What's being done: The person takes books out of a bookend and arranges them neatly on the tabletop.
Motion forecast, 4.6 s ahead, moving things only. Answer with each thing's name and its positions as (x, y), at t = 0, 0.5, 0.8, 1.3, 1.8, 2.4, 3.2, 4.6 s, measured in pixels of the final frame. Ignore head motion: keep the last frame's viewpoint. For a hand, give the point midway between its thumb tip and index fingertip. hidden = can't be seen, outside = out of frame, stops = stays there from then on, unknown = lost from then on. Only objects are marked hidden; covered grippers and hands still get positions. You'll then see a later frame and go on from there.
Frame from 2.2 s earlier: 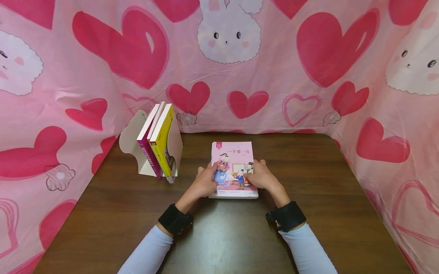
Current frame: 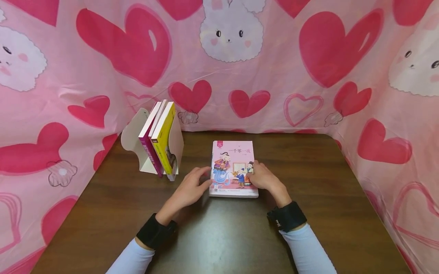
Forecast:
left hand: (211, 176) (187, 178) (171, 176) (147, 168) (153, 158) stops

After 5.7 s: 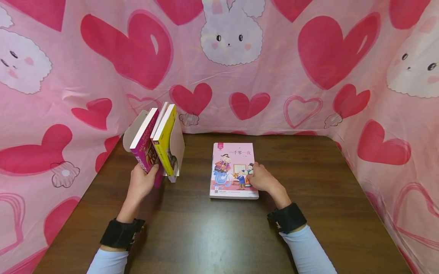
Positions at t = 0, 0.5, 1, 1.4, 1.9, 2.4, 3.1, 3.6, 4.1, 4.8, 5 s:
magenta paperback book: (147, 148) (145, 149) (144, 151) (143, 153) (142, 156) (142, 159) (140, 166) (140, 169) (139, 173) (143, 175) (146, 176)
left hand: (152, 159) (150, 163) (149, 166) (148, 168) (146, 170) (145, 175) (143, 182) (142, 186) (142, 191) (147, 196) (150, 198)

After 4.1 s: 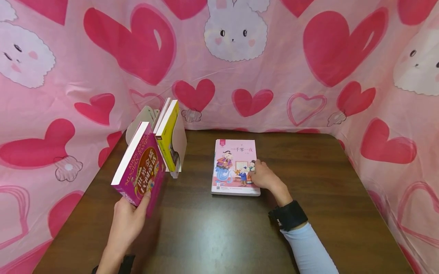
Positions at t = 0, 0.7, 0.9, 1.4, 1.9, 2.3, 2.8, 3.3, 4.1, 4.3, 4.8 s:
magenta paperback book: (141, 168) (146, 170) (148, 171) (159, 170) (165, 166) (172, 163) (177, 160) (181, 156) (186, 153) (188, 152) (191, 151)
left hand: (144, 187) (149, 191) (152, 194) (161, 190) (167, 184) (172, 182) (175, 176) (179, 170) (183, 166) (184, 166) (187, 164)

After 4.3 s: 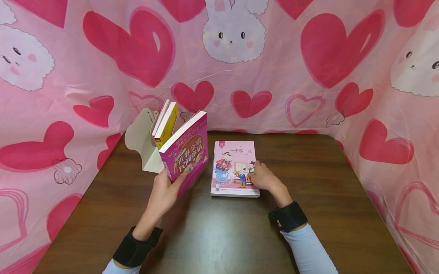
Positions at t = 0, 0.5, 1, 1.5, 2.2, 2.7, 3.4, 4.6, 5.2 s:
magenta paperback book: (187, 154) (190, 152) (192, 152) (197, 152) (201, 152) (201, 150) (206, 150) (212, 150) (216, 151)
left hand: (183, 167) (186, 166) (187, 164) (190, 164) (194, 164) (194, 161) (197, 158) (195, 152) (197, 151)
right hand: (253, 170) (253, 166) (240, 153) (227, 150) (222, 149) (224, 148) (228, 150) (232, 150) (234, 153)

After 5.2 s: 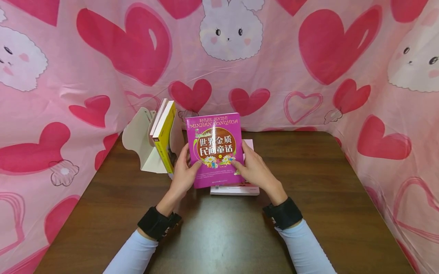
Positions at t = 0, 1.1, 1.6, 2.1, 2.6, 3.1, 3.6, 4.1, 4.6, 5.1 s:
magenta paperback book: (215, 150) (223, 154) (228, 156) (230, 158) (232, 159) (234, 160) stops
left hand: (196, 150) (201, 153) (205, 156) (209, 157) (212, 160) (213, 161) stops
right hand: (233, 152) (239, 156) (243, 159) (245, 161) (247, 162) (248, 163) (249, 164) (249, 167) stops

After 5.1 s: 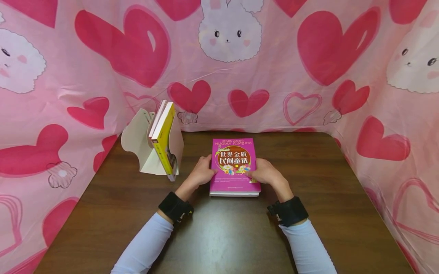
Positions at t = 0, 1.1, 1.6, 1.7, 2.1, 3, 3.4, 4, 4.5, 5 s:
left hand: (215, 162) (216, 163) (216, 163) (216, 165) (215, 172) (194, 180) (175, 179) (155, 167) (160, 160) (165, 159)

